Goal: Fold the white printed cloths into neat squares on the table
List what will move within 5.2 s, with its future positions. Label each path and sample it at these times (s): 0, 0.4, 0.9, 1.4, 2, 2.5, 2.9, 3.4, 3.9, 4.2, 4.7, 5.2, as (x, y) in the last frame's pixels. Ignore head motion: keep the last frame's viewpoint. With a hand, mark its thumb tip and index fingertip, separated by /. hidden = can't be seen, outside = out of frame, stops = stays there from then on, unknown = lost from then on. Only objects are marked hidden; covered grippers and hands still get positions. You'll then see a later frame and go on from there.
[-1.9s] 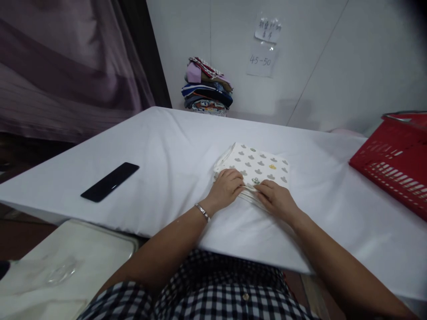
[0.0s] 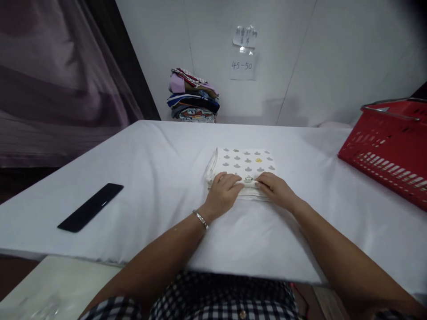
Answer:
left hand: (238, 188)/(244, 187) (248, 195)/(247, 192) (246, 189)/(244, 191) (243, 184)/(243, 186) (235, 185)/(237, 188) (245, 191)/(245, 192) (244, 187)/(244, 189) (249, 194)/(247, 191) (248, 193)/(246, 196) (246, 192)/(245, 194) (246, 191)/(245, 193) (238, 190)/(247, 183)
right hand: (258, 184)/(253, 185) (256, 185)/(253, 185) (254, 187)/(252, 187) (252, 193)/(251, 189) (257, 185)/(253, 184) (255, 189)/(253, 190) (255, 186)/(253, 187) (254, 185)/(253, 186) (254, 185)/(252, 184) (253, 187)/(250, 186) (253, 192)/(248, 185) (257, 194)/(250, 184)

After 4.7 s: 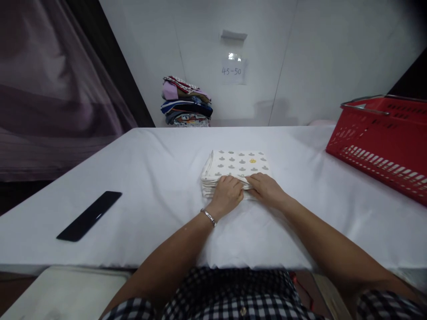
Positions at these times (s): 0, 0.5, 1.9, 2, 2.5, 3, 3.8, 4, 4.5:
left hand: (242, 189)/(242, 190) (235, 188)/(243, 181) (237, 189)/(240, 188) (237, 189)/(240, 190) (237, 190)/(240, 191) (234, 190)/(234, 190) (211, 189)/(223, 177) (208, 188)/(220, 177) (214, 188)/(224, 180)
right hand: (249, 189)/(244, 183) (253, 190)/(245, 182) (238, 171)/(235, 162) (235, 176)/(232, 167) (210, 177)/(207, 168) (245, 180)/(241, 173) (248, 192)/(242, 186) (250, 190)/(241, 183) (245, 188)/(236, 187)

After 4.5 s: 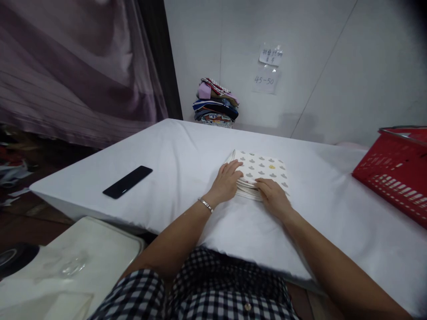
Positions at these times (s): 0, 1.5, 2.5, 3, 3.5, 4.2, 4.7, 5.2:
left hand: (232, 182)/(243, 177) (246, 191)/(248, 188) (236, 189)/(237, 191) (238, 188)/(244, 186) (240, 187)/(247, 184) (241, 187)/(247, 185) stops
right hand: (261, 189)/(252, 186) (259, 191)/(253, 186) (255, 194)/(247, 188) (255, 193)/(247, 189) (278, 190)/(273, 184) (282, 199)/(281, 195) (286, 200)/(283, 199) (280, 201)/(277, 199)

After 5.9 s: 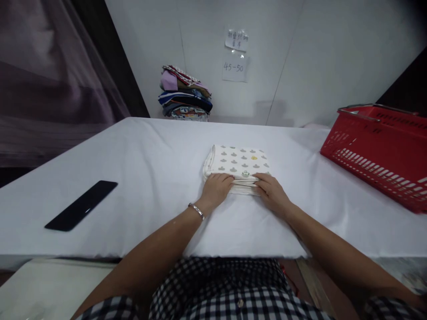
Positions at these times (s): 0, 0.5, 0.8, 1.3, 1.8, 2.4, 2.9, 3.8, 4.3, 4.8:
left hand: (233, 183)/(234, 180) (243, 186)/(240, 187) (244, 186)/(242, 189) (244, 189)/(243, 192) (253, 191)/(255, 190) (260, 192)/(260, 191) (264, 191)/(266, 191) (268, 197)/(266, 200) (266, 197)/(266, 199) (238, 195)/(240, 192)
right hand: (256, 187)/(252, 187) (259, 188)/(251, 183) (263, 186)/(252, 180) (264, 183)/(257, 181) (266, 181)/(261, 176) (266, 180)/(260, 174) (269, 172)/(271, 165) (258, 155)/(266, 149) (257, 156)/(261, 148) (235, 182)/(230, 177)

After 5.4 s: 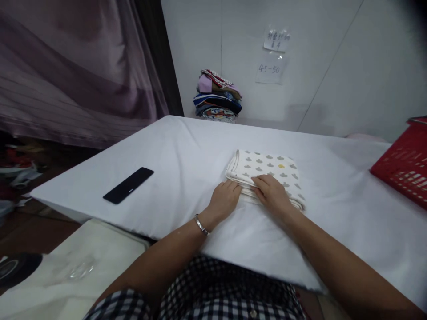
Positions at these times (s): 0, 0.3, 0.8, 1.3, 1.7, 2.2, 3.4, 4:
left hand: (238, 191)/(239, 193) (239, 194)/(239, 195) (233, 188)/(233, 185) (233, 189)/(233, 186) (234, 191)/(235, 194) (236, 193)/(240, 183) (242, 195)/(246, 192) (241, 185)/(243, 186)
right hand: (254, 188)/(248, 182) (252, 192)/(246, 188) (249, 196)/(245, 187) (253, 185)/(248, 185) (251, 188)/(247, 186) (250, 193)/(245, 192) (252, 189)/(247, 185) (253, 192)/(248, 185)

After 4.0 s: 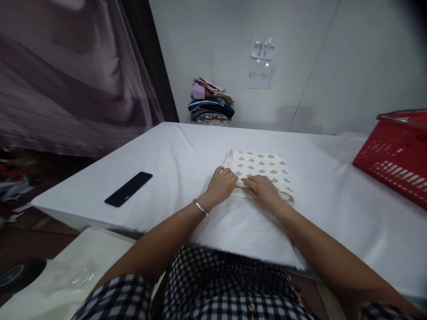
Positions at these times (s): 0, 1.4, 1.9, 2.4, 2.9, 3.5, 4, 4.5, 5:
left hand: (234, 182)/(237, 183) (244, 190)/(249, 187) (243, 188)/(249, 185) (242, 187)/(245, 183) (244, 192)/(245, 185) (251, 198)/(251, 182) (257, 199)/(251, 182) stops
right hand: (246, 187)/(241, 182) (265, 191)/(260, 183) (281, 198)/(274, 192) (262, 195)/(255, 191) (262, 196)/(255, 192) (254, 167)/(254, 157) (241, 167)/(241, 158) (228, 167)/(229, 158) (252, 163)/(253, 155)

